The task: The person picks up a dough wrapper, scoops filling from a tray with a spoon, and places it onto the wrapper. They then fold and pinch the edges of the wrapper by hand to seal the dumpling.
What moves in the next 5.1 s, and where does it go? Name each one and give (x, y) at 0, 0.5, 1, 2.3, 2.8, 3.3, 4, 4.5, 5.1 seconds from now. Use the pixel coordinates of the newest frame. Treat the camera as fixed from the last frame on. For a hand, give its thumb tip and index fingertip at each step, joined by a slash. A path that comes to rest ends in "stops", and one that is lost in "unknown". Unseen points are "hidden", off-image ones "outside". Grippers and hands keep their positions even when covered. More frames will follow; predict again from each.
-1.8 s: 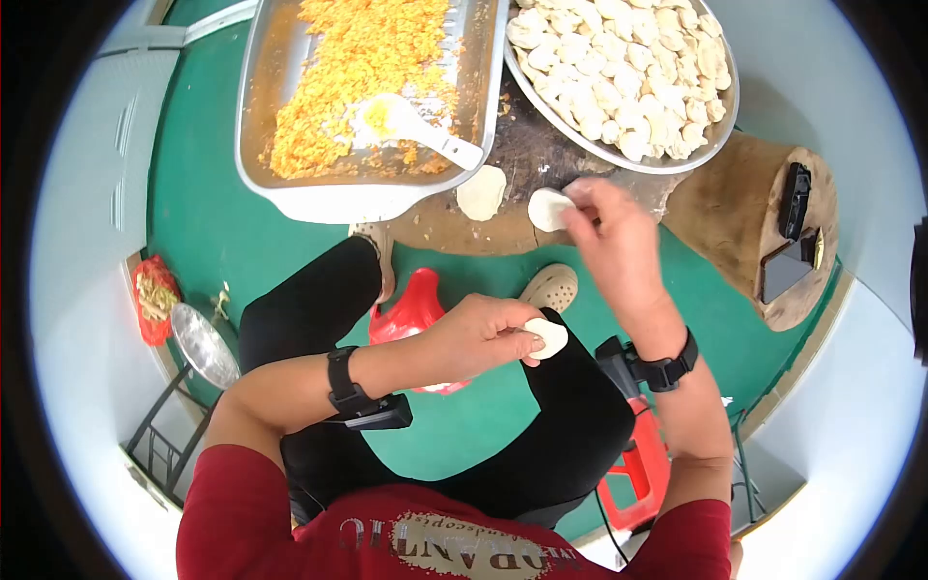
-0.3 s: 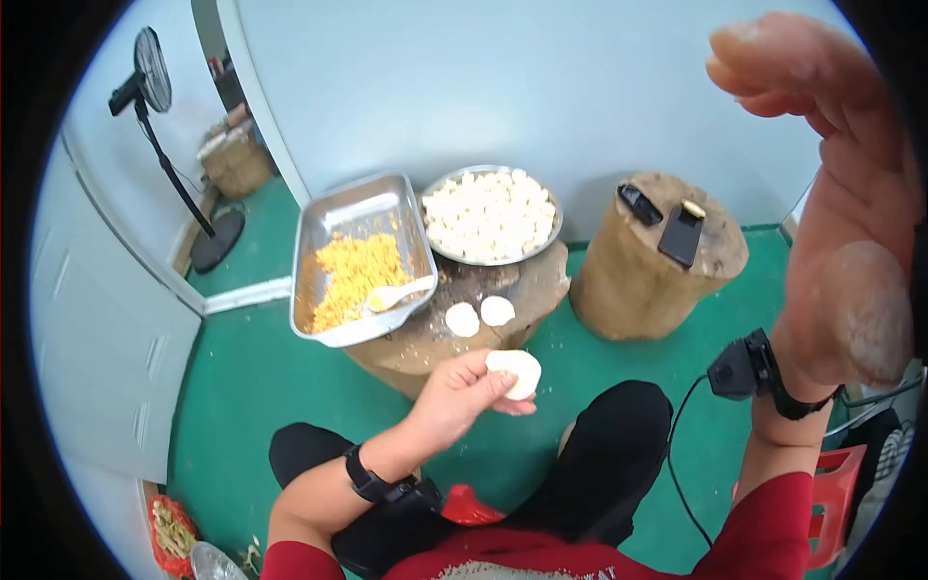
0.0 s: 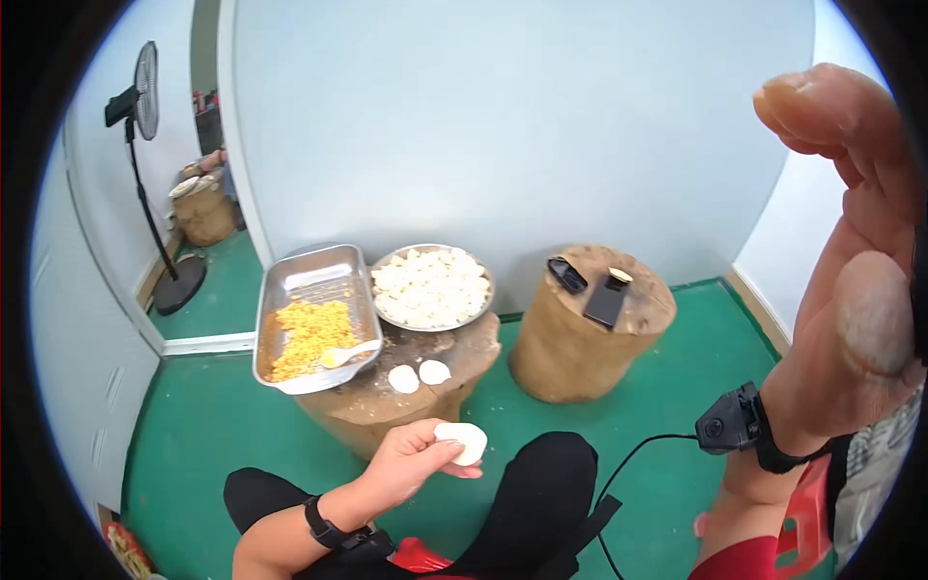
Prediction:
round dough wrapper: (463, 442) (434, 417) (397, 391) (391, 385) (334, 351) (300, 342) (259, 324) (263, 323) (267, 326)
white plastic spoon: (348, 354) (348, 354) (348, 354) (348, 354) (348, 354) (348, 354) (346, 355) (337, 344) (342, 309)
left hand: (462, 441)/(479, 433) (427, 419)/(445, 414) (392, 390)/(408, 392) (386, 389)/(401, 385) (327, 350)/(343, 344) (286, 340)/(309, 338) (250, 322)/(262, 317) (256, 324)/(265, 317) (260, 325)/(271, 318)

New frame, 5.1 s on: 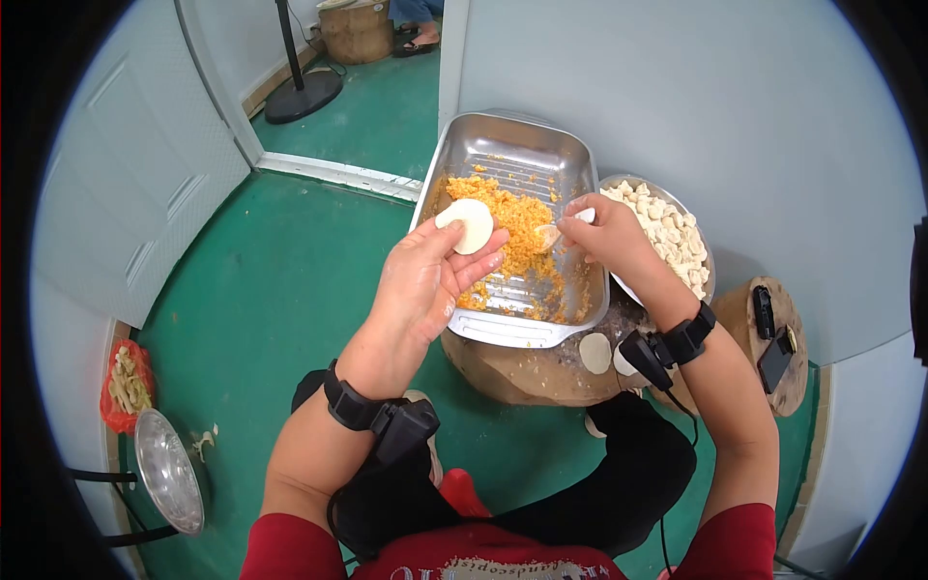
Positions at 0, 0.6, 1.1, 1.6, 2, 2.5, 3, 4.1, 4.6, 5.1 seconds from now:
round dough wrapper: (467, 225) (478, 230) (494, 240) (523, 260) (520, 259) (517, 255) (489, 236) (491, 236) (487, 233) (498, 241)
white plastic spoon: (561, 229) (553, 226) (586, 220) (567, 249) (564, 245) (573, 243) (563, 227) (575, 230) (561, 230) (584, 224)
left hand: (458, 222)/(474, 212) (471, 226)/(485, 217) (485, 234)/(500, 229) (503, 243)/(526, 245) (506, 246)/(522, 245) (503, 241)/(522, 240) (482, 228)/(495, 227) (484, 229)/(495, 224) (479, 225)/(492, 221) (478, 224)/(500, 228)
right hand: (566, 226)/(569, 222) (562, 213)/(561, 215) (616, 209)/(609, 209) (597, 271)/(596, 251) (592, 274)/(588, 252) (601, 264)/(599, 247) (576, 226)/(575, 218) (601, 212)/(597, 217) (573, 215)/(573, 215) (608, 214)/(604, 213)

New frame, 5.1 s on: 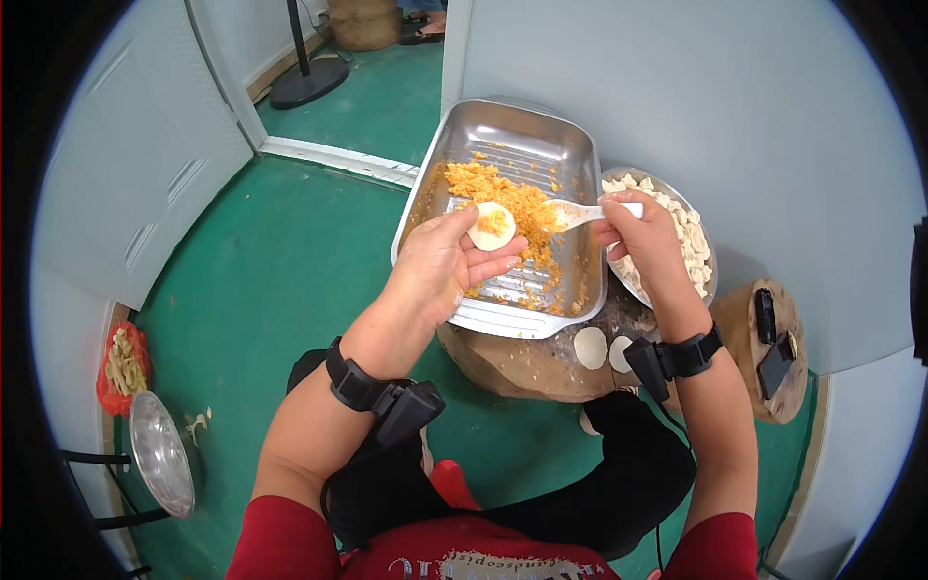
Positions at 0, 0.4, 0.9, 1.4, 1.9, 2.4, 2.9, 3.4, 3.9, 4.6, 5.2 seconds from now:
round dough wrapper: (492, 226) (504, 237) (506, 242) (514, 244) (516, 245) (501, 238) (550, 277) (567, 299) (567, 310) (571, 316) (574, 319)
white plastic spoon: (583, 213) (576, 208) (571, 224) (581, 223) (587, 220) (559, 222) (547, 255) stops
left hand: (471, 208)/(495, 213) (477, 209)/(506, 221) (496, 209)/(511, 219) (515, 218)/(524, 225) (518, 221)/(523, 228) (501, 216)/(511, 224) (548, 249)/(563, 260) (561, 275)/(573, 276) (565, 288)/(576, 286) (567, 294)/(584, 295) (568, 306)/(582, 301)
right hand: (607, 203)/(604, 203) (618, 206)/(606, 199) (602, 232)/(592, 221) (607, 220)/(596, 213) (619, 213)/(608, 209) (581, 211)/(575, 212) (595, 265)/(585, 276) (597, 324)/(598, 292) (591, 326)/(599, 301) (582, 345)/(594, 301) (590, 339)/(598, 312)

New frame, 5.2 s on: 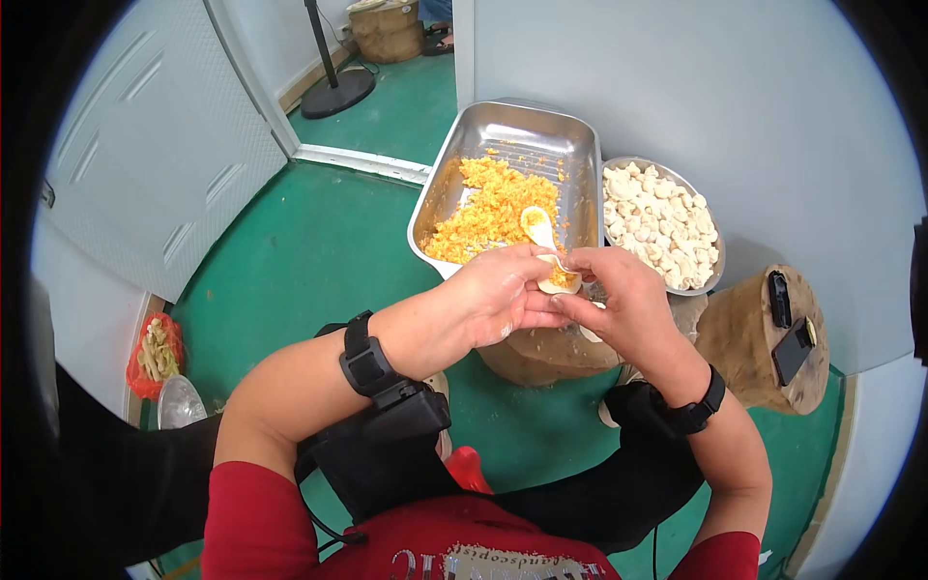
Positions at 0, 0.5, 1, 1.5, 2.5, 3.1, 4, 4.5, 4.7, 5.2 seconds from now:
round dough wrapper: (558, 275) (558, 277) (560, 274) (573, 238) (563, 198) (548, 187) (554, 192) (555, 198) (555, 199) (549, 203)
left hand: (553, 264)/(568, 263) (553, 266)/(566, 269) (564, 268)/(572, 274) (563, 230)/(570, 238) (568, 192)/(576, 184) (531, 175)/(541, 177) (540, 182)/(546, 184) (544, 187)/(549, 192) (545, 193)/(550, 196) (544, 200)/(549, 195)
right hand: (572, 292)/(578, 267) (576, 288)/(580, 271) (581, 277)/(581, 269) (589, 246)/(586, 233) (583, 204)/(582, 195) (567, 205)/(568, 183) (574, 195)/(574, 189) (571, 198)/(574, 193) (565, 203)/(570, 199) (575, 198)/(576, 194)

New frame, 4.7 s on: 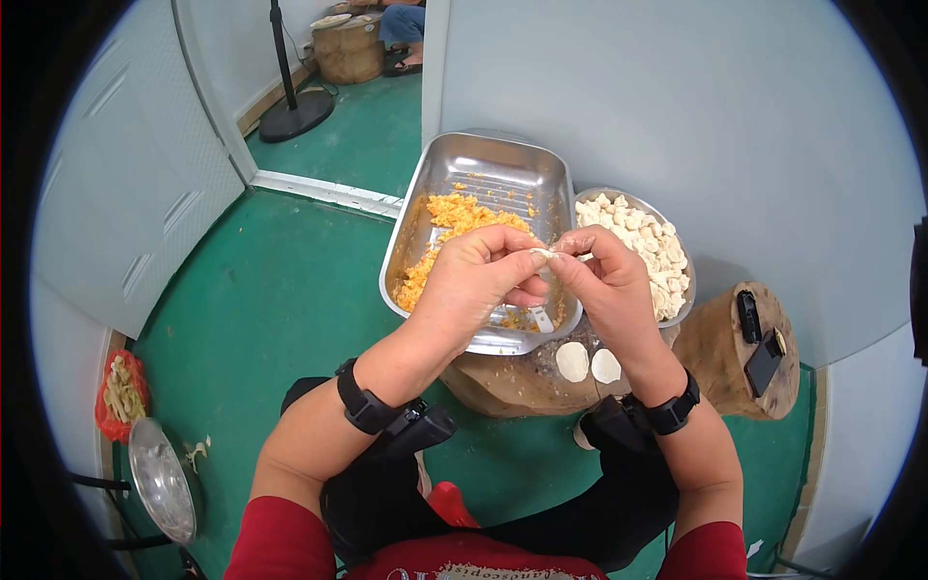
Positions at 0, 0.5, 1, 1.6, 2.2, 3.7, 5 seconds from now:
round dough wrapper: (545, 257) (539, 260) (536, 262) (544, 258) (541, 263) (552, 283) (533, 256)
left hand: (536, 252)/(539, 252) (535, 259)/(538, 252) (541, 271)/(540, 242) (540, 263)/(541, 255) (543, 268)/(545, 272) (549, 278)/(555, 288) (531, 252)/(542, 253)

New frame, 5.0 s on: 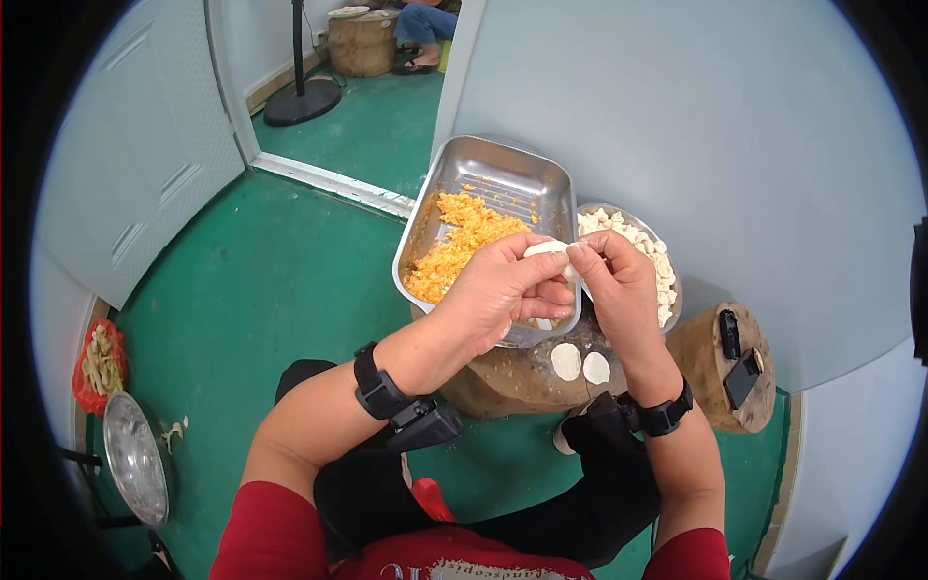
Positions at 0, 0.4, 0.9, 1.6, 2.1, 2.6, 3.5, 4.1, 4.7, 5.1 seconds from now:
round dough wrapper: (552, 254) (554, 251) (555, 254) (549, 254) (549, 257) (547, 257) (558, 262) (556, 263) (556, 269) (560, 273)
left hand: (553, 249)/(560, 253) (554, 246)/(560, 249) (554, 249)/(556, 253) (551, 250)/(554, 253) (557, 259)/(559, 257) (554, 258)/(556, 256) (562, 261)/(564, 266) (561, 264)/(565, 266) (565, 270)/(565, 273) (562, 268)/(564, 274)
right hand: (575, 248)/(574, 251) (580, 247)/(573, 255) (586, 252)/(576, 257) (573, 263)/(570, 260) (580, 260)/(568, 261) (575, 261)/(564, 266) (586, 262)/(574, 261) (583, 264)/(576, 263) (579, 273)/(573, 272) (580, 274)/(576, 274)

